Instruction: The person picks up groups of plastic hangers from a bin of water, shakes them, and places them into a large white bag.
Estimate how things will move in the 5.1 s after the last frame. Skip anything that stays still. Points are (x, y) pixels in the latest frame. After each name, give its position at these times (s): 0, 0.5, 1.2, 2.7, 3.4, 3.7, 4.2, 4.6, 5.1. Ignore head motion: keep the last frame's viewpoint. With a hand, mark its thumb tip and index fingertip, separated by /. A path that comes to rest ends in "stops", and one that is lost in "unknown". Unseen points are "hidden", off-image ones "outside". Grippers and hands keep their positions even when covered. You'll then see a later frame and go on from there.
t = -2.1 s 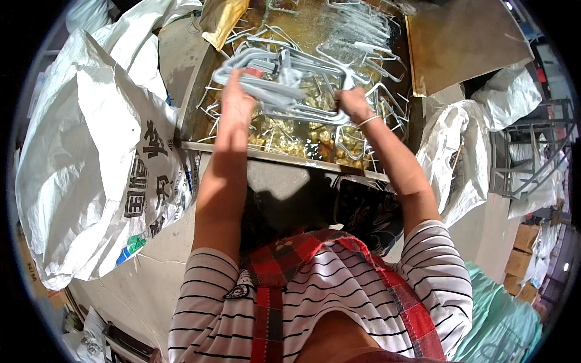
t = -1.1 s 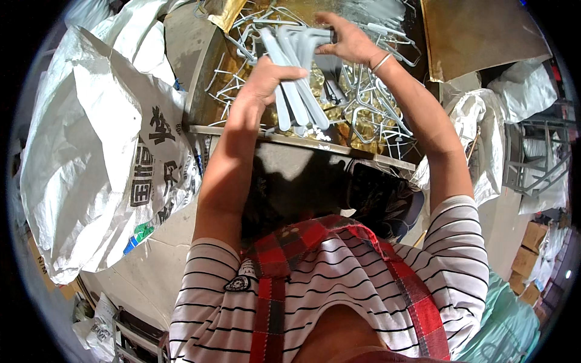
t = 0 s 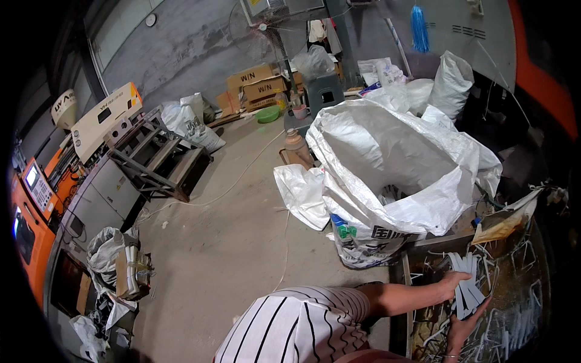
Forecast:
bundle of grey plastic hangers: (468, 285) (464, 275) (470, 286) (472, 303) (467, 313) (460, 296) (392, 152) (378, 189) (368, 218)
large white woven bag: (395, 181) (395, 181) (395, 181) (395, 181) (395, 181) (395, 181) (375, 187) (369, 191) (367, 178)
left hand: (470, 274)/(470, 274) (471, 272)/(468, 267) (467, 301)/(473, 299) (480, 272)/(481, 273) (474, 294)/(481, 293) (458, 273)/(479, 267) (320, 129)/(316, 126) (316, 144)/(327, 137) (314, 136)/(324, 129)
right hand: (456, 315)/(491, 294) (448, 346)/(460, 333) (497, 341)/(499, 333) (463, 345)/(466, 340) (484, 327)/(490, 324) (475, 302)/(483, 291) (430, 126)/(431, 117) (394, 194)/(397, 191) (374, 233)/(378, 229)

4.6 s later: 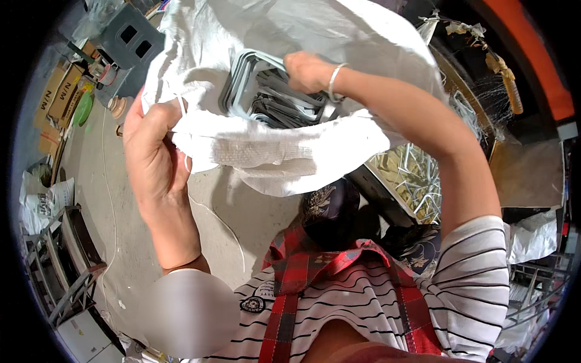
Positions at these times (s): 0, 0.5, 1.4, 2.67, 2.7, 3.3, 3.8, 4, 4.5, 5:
bundle of grey plastic hangers: (268, 86) (262, 120) hidden hidden hidden hidden hidden hidden hidden hidden
large white woven bag: (281, 100) (259, 83) (256, 87) (314, 102) stops
bundle of grey plastic hangers: hidden hidden hidden (420, 111) (420, 111) (420, 111) (441, 142) (434, 140) (418, 136) (429, 137)
small bunch of grey plastic hangers: hidden hidden hidden (435, 107) (442, 111) (455, 192) (451, 196) (451, 196) hidden hidden
left hand: (170, 99)/(179, 70) (153, 88)/(161, 62) (107, 77)/(109, 72) (411, 127)/(406, 123) (411, 128)/(406, 123) (417, 134)/(413, 129) (417, 135)/(418, 130) (414, 128)/(411, 126) (409, 122)/(404, 121) (408, 121)/(403, 119)
right hand: (296, 81)/(294, 75) (280, 130)/(280, 123) (334, 108)/(328, 89) (412, 119)/(416, 116) (420, 123)/(422, 121) (458, 192)/(465, 188) (424, 148)/(424, 143) (425, 138)/(430, 137) (419, 120)/(418, 125) (419, 119)/(415, 128)

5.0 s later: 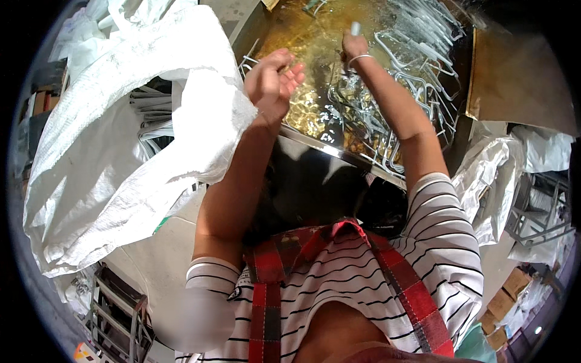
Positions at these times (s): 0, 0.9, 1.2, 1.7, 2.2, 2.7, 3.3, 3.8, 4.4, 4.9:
bundle of grey plastic hangers: (352, 50) (361, 84) (348, 95) (331, 73) (337, 74) (339, 79) (359, 88) (347, 89) (368, 85) (370, 78)
small bunch of grey plastic hangers: hidden hidden hidden hidden (401, 95) (399, 92) (397, 70) hidden hidden hidden
left hand: (281, 56)/(282, 53) (356, 56)/(353, 66) (328, 66)/(327, 76) (331, 59)/(326, 67) (337, 64)/(334, 64) (346, 71)/(344, 72) (370, 73)/(362, 74) (332, 47)/(344, 55) (324, 44)/(351, 58) (316, 46)/(332, 44)
right hand: (341, 28)/(343, 40) (410, 36)/(402, 58) (405, 113)/(423, 116) (406, 121)/(412, 122) (392, 117)/(400, 109) (395, 115)/(398, 111) (384, 98)/(394, 97) (399, 86)/(407, 80) (380, 101)/(370, 110) (401, 96)/(399, 95)

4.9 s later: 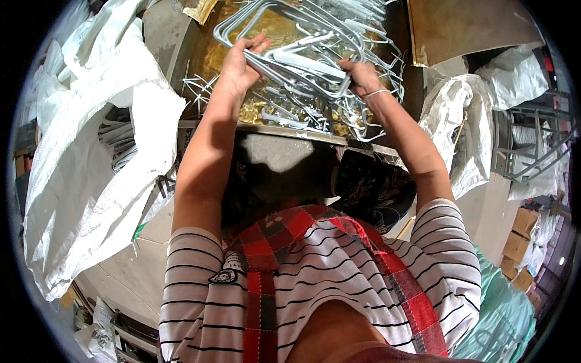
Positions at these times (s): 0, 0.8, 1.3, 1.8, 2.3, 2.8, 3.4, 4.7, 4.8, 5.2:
bundle of grey plastic hangers: (290, 50) (254, 48) (278, 65) (263, 48) (207, 57) (211, 58) (212, 57) (221, 61) (206, 54) (262, 52)
left hand: (246, 40)/(261, 35) (267, 28)/(268, 27) (275, 29)/(290, 36) (277, 40)/(280, 38) (216, 23)/(218, 26) (238, 31)/(238, 36) (247, 35)/(245, 35) (212, 29)/(215, 33) (215, 24)/(215, 29) (307, 47)/(298, 42)
right hand: (343, 65)/(340, 65) (416, 45)/(414, 37) (344, 26)/(337, 11) (321, 15)/(323, 1) (322, 84)/(329, 82) (322, 63)/(329, 61) (314, 81)/(319, 76) (383, 99)/(389, 94) (396, 88)/(399, 82) (325, 40)/(322, 33)

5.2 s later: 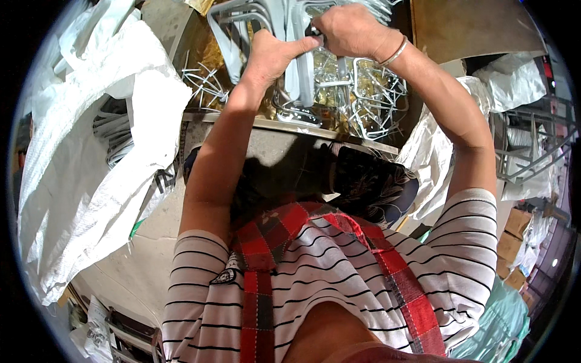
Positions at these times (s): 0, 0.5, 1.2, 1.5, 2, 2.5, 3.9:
bundle of grey plastic hangers: (268, 45) (244, 46) (235, 55) (255, 58) (246, 61) (238, 48) (223, 38)
left hand: (314, 42)/(305, 37) (276, 43)/(271, 37) (233, 29)/(240, 32) (264, 32)/(270, 36) (270, 32)/(276, 35) (233, 19)/(239, 18) (194, 17)/(202, 14)
right hand: (332, 36)/(329, 29) (286, 17)/(275, 0) (313, 62)/(319, 62) (307, 35)/(311, 38) (279, 67)/(284, 40) (396, 74)/(394, 79) (309, 77)/(314, 70)

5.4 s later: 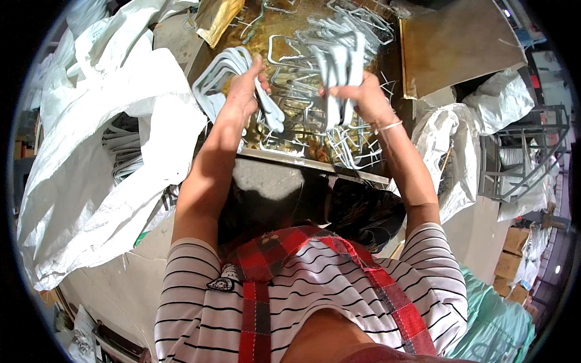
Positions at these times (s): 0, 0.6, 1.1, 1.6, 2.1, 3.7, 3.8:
bundle of grey plastic hangers: (238, 89) (284, 96) (279, 93) (282, 106) (276, 106) (116, 262) (117, 264)
left hand: (256, 55)/(267, 69) (280, 69)/(290, 66) (285, 67)/(293, 66) (254, 71)/(284, 62) (229, 75)/(264, 55) (62, 253)/(66, 249) (63, 252)/(68, 250)
right hand: (333, 92)/(330, 82) (315, 155)/(308, 139) (299, 102)/(304, 74) (312, 97)/(295, 105) (309, 90)/(288, 93) (184, 57)/(191, 57) (177, 58)/(184, 57)

